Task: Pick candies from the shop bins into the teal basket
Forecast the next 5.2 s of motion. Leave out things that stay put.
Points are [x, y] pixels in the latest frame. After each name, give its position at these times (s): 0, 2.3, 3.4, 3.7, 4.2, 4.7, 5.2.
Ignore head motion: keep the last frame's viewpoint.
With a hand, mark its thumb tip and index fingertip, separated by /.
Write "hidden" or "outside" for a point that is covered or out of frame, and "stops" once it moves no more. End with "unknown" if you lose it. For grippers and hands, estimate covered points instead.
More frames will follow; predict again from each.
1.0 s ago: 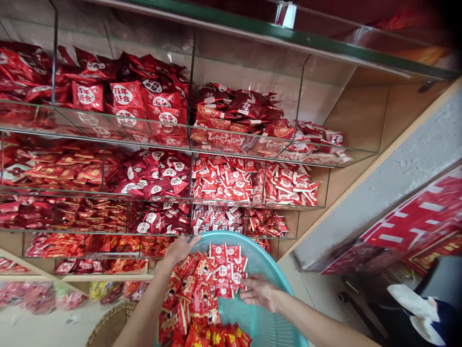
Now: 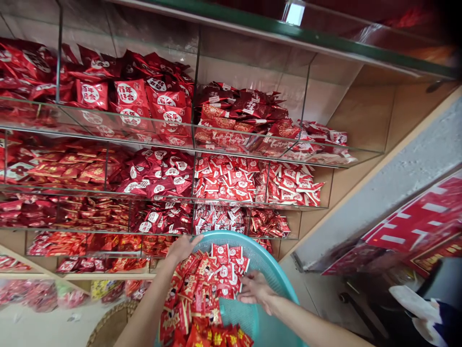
red and white candy packet: hidden [256, 192] [227, 253] [229, 250] stops
red and white candy packet: hidden hidden hidden hidden hidden [245, 179] [249, 272]
right hand: [239, 277]/[244, 279] [257, 193]/[261, 186] [229, 254]/[226, 250] [236, 198]/[233, 194] [236, 180]/[243, 172] [239, 179]/[245, 171] [250, 280]/[247, 271]

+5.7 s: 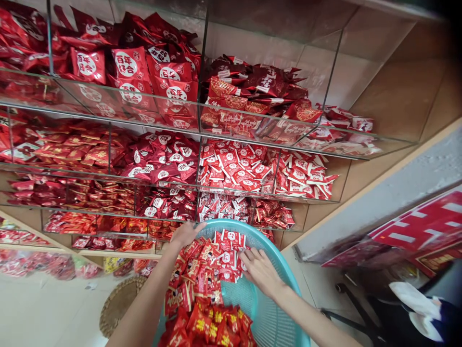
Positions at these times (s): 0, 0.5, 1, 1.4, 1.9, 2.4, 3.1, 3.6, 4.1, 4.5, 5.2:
red and white candy packet: hidden hidden hidden hidden [226, 157] [228, 186] [222, 236] [219, 236] stops
right hand: [245, 268]/[240, 259] [240, 263]/[235, 258] [239, 266]/[239, 257] [243, 211]/[244, 207] [230, 158]/[223, 157] [230, 192]/[222, 176] [226, 239]/[221, 235] [216, 228]/[216, 227] [243, 182]/[239, 173] [237, 182]/[240, 174] [242, 180]/[249, 174]

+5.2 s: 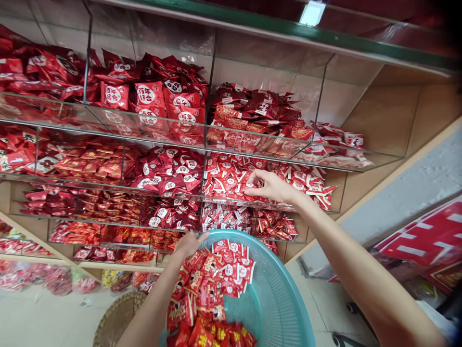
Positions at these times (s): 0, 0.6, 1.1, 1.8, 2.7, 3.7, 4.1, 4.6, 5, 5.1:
red and white candy packet: [250, 185] [221, 245] [218, 246] [216, 245] stops
right hand: [244, 191]/[251, 185] [216, 251]/[219, 242] [215, 245]/[218, 237] [220, 241]/[216, 242] [227, 247]/[220, 248] [245, 196]/[250, 197] [243, 195]/[255, 199] [244, 200]/[256, 202] [246, 200]/[256, 198] [246, 200]/[251, 196]

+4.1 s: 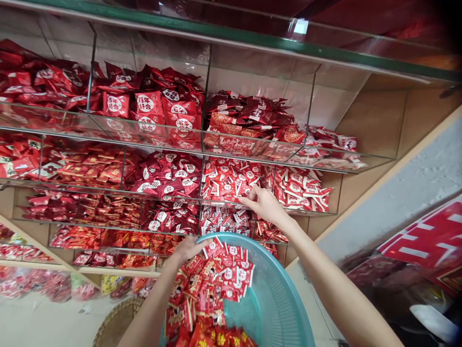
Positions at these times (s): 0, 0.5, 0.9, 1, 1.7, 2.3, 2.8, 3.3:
red and white candy packet: [249, 194] [249, 197] [251, 195] [251, 195] [233, 245] [233, 250] [233, 251] [228, 248]
right hand: [240, 198]/[252, 202] [241, 203]/[253, 204] [243, 203]/[253, 200] [243, 203]/[249, 199] [229, 241]/[232, 242] [229, 259]/[231, 245] [230, 256]/[229, 245] [229, 253]/[223, 243]

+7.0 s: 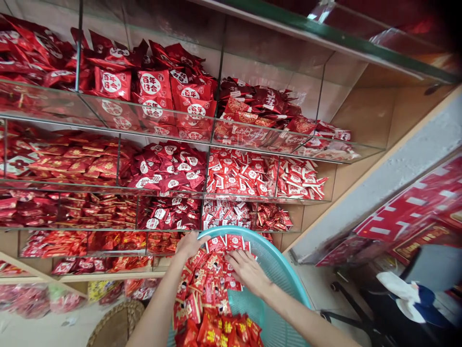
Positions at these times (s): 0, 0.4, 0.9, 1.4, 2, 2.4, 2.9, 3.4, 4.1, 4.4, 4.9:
red and white candy packet: hidden hidden hidden hidden hidden hidden [235, 180] [236, 219] [232, 257] stops
right hand: [234, 270]/[224, 258] [240, 277]/[233, 269] [236, 271]/[232, 266] [233, 271]/[229, 271] [229, 273]/[230, 259] [239, 188]/[237, 180] [233, 187]/[235, 182] [241, 224]/[242, 220] [234, 261]/[233, 262] [234, 252]/[235, 253] [236, 182]/[246, 179]

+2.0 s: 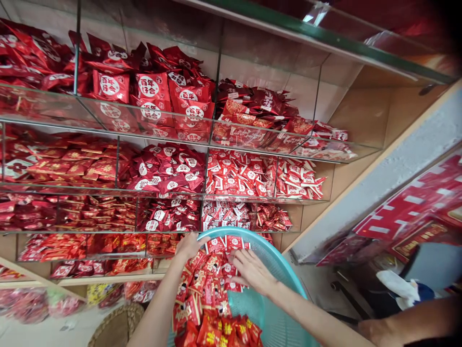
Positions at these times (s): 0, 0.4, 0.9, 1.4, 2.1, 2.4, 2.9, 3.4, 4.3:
red and white candy packet: hidden hidden [235, 182] [235, 220] [232, 258] stops
right hand: [230, 275]/[230, 260] [238, 189]/[237, 181] [233, 188]/[234, 183] [240, 225]/[242, 221] [234, 262]/[233, 263] [234, 253]/[235, 254] [235, 183]/[245, 180] unknown

